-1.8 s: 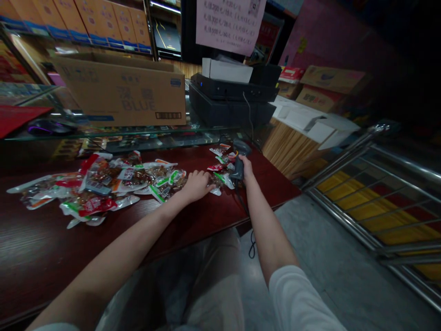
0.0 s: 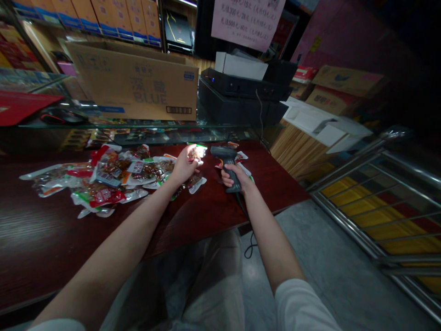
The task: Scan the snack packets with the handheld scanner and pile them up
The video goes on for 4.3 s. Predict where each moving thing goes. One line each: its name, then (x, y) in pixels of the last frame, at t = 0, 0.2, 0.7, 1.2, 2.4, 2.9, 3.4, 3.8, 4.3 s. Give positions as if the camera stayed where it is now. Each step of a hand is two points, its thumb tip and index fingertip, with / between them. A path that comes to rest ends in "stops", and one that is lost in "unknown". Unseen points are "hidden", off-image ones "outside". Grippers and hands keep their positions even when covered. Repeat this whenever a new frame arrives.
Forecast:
black handheld barcode scanner: (229, 165) (236, 162) (246, 160) (253, 159) (231, 166) (235, 164) (253, 158) stops
green-edged clear snack packet: (196, 154) (193, 157) (185, 162) (190, 161) stops
orange-edged clear snack packet: (228, 148) (228, 148) (228, 148) (231, 147) (194, 151) (192, 156) (200, 174) (195, 179) hidden
left hand: (198, 161)/(197, 146) (191, 157)/(189, 152) (202, 181)/(202, 172) (231, 152)/(224, 143) (194, 161)/(186, 150) (191, 164)/(187, 149) (204, 175)/(204, 169) (200, 178)/(200, 173) (232, 162)/(229, 155)
right hand: (225, 165)/(223, 167) (232, 160)/(227, 160) (244, 152)/(239, 156) (252, 152)/(248, 153) (229, 166)/(225, 168) (232, 163)/(227, 165) (254, 152)/(248, 153) (253, 151)/(247, 153) (257, 150)/(249, 152)

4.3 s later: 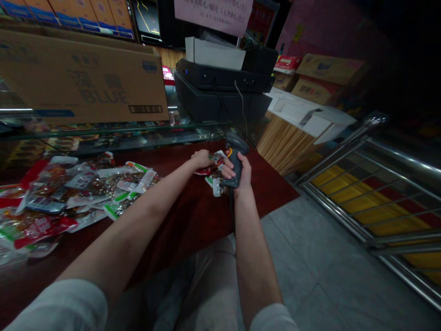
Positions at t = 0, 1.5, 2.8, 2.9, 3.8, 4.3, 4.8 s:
black handheld barcode scanner: (234, 158) (205, 175) (231, 159) (230, 159) (208, 171) (217, 166) (238, 173)
green-edged clear snack packet: (216, 159) hidden (105, 186) stops
red snack packet: (204, 171) (204, 171) (210, 165) (208, 163) (163, 163) (158, 161) (139, 160)
right hand: (237, 150)/(229, 153) (201, 177)/(197, 177) (233, 152)/(223, 156) (232, 152)/(223, 157) (203, 173)/(198, 172) (213, 165)/(208, 165) (233, 171)/(230, 171)

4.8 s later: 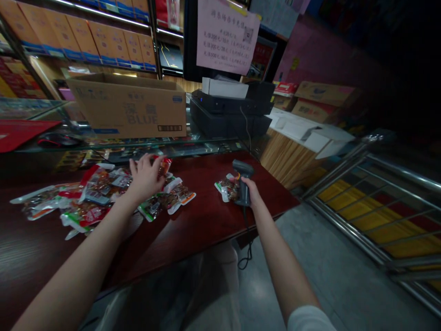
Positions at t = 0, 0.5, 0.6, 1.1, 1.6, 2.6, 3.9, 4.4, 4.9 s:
black handheld barcode scanner: (243, 180) (233, 171) (237, 169) (229, 177) stops
red snack packet: (163, 167) (161, 187) stops
green-edged clear snack packet: (229, 185) (229, 185) (210, 179) (191, 160) (193, 162) (161, 172) (157, 177) hidden hidden
green-edged clear snack packet: (225, 190) (225, 190) (225, 190) (225, 190) (225, 190) (225, 190) (199, 167) (182, 167) (158, 175)
left hand: (163, 175)/(165, 158) (207, 185)/(201, 181) (204, 183)/(200, 183) (189, 165)/(187, 161) (190, 169)/(189, 162) (181, 186)/(181, 181) (199, 175)/(195, 167) (185, 174)/(181, 160) (191, 195)/(186, 182)
right hand: (240, 178)/(237, 178) (229, 169)/(226, 170) (235, 168)/(232, 168) (226, 179)/(220, 177) (222, 180)/(220, 180) (229, 175)/(224, 173) (223, 181)/(220, 181) (228, 178)/(222, 176) (227, 177)/(221, 178)

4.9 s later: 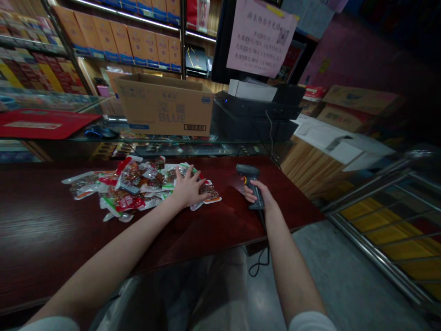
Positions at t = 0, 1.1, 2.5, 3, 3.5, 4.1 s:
black handheld barcode scanner: (252, 183) (204, 189) (186, 182) (186, 185) (163, 182) (164, 182)
green-edged clear snack packet: (186, 172) (173, 177) (223, 173) (213, 176) (251, 177) (245, 177)
left hand: (212, 194)/(207, 181) (209, 193)/(209, 188) (195, 177)/(194, 185) (197, 179)/(195, 189) (175, 172)/(175, 181) (175, 169)/(176, 173)
right hand: (250, 181)/(243, 181) (198, 202)/(211, 197) (233, 171)/(238, 173) (226, 174)/(231, 175) (258, 177)/(266, 170) (202, 181)/(207, 175)

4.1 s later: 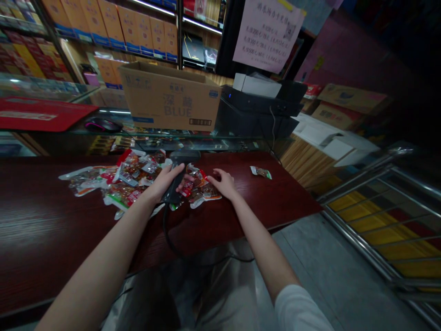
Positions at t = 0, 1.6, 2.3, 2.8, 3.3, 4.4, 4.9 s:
black handheld barcode scanner: (176, 177) (210, 175) (187, 176) (185, 175) (185, 175) (199, 171) (145, 151)
orange-edged clear snack packet: (210, 191) (210, 191) (210, 191) (209, 190) (227, 177) (244, 168) (242, 172)
red snack packet: (197, 177) (233, 169) (249, 178) (266, 176) stops
left hand: (188, 164)/(187, 168) (222, 171)/(218, 183) (200, 159)/(196, 168) (198, 159)/(194, 168) (197, 159)/(194, 166) (212, 173)/(206, 174) (156, 148)/(153, 153)
right hand: (209, 176)/(212, 170) (232, 168)/(231, 166) (256, 171)/(262, 163) (216, 180)/(217, 175) (232, 169)/(232, 171) (249, 166)/(254, 161) (251, 170)/(251, 160)

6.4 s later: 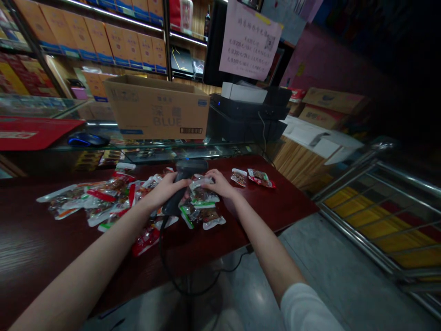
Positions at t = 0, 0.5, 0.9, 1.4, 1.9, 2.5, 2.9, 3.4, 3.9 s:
black handheld barcode scanner: (181, 184) (198, 185) (200, 186) (195, 182) (181, 183) (185, 190) (188, 190) (188, 189) (181, 186)
green-edged clear snack packet: hidden (211, 184) (211, 184) (211, 184) (211, 184) (222, 170) (217, 173) (223, 171) (239, 175)
green-edged clear snack packet: (203, 188) (234, 167) (229, 170) (252, 170) (254, 179) stops
left hand: (192, 181)/(187, 184) (208, 185)/(203, 188) (210, 187)/(205, 190) (205, 181)/(202, 185) (190, 177)/(189, 189) (194, 184)/(193, 196) (196, 186)/(194, 198) (196, 185)/(194, 197) (189, 181)/(188, 189)
right hand: (202, 185)/(205, 179) (241, 162)/(243, 167) (237, 166)/(240, 170) (256, 169)/(260, 163) (223, 176)/(224, 174) (228, 169)/(229, 167) (222, 172)/(223, 168) (228, 169)/(232, 164) (244, 175)/(251, 169)

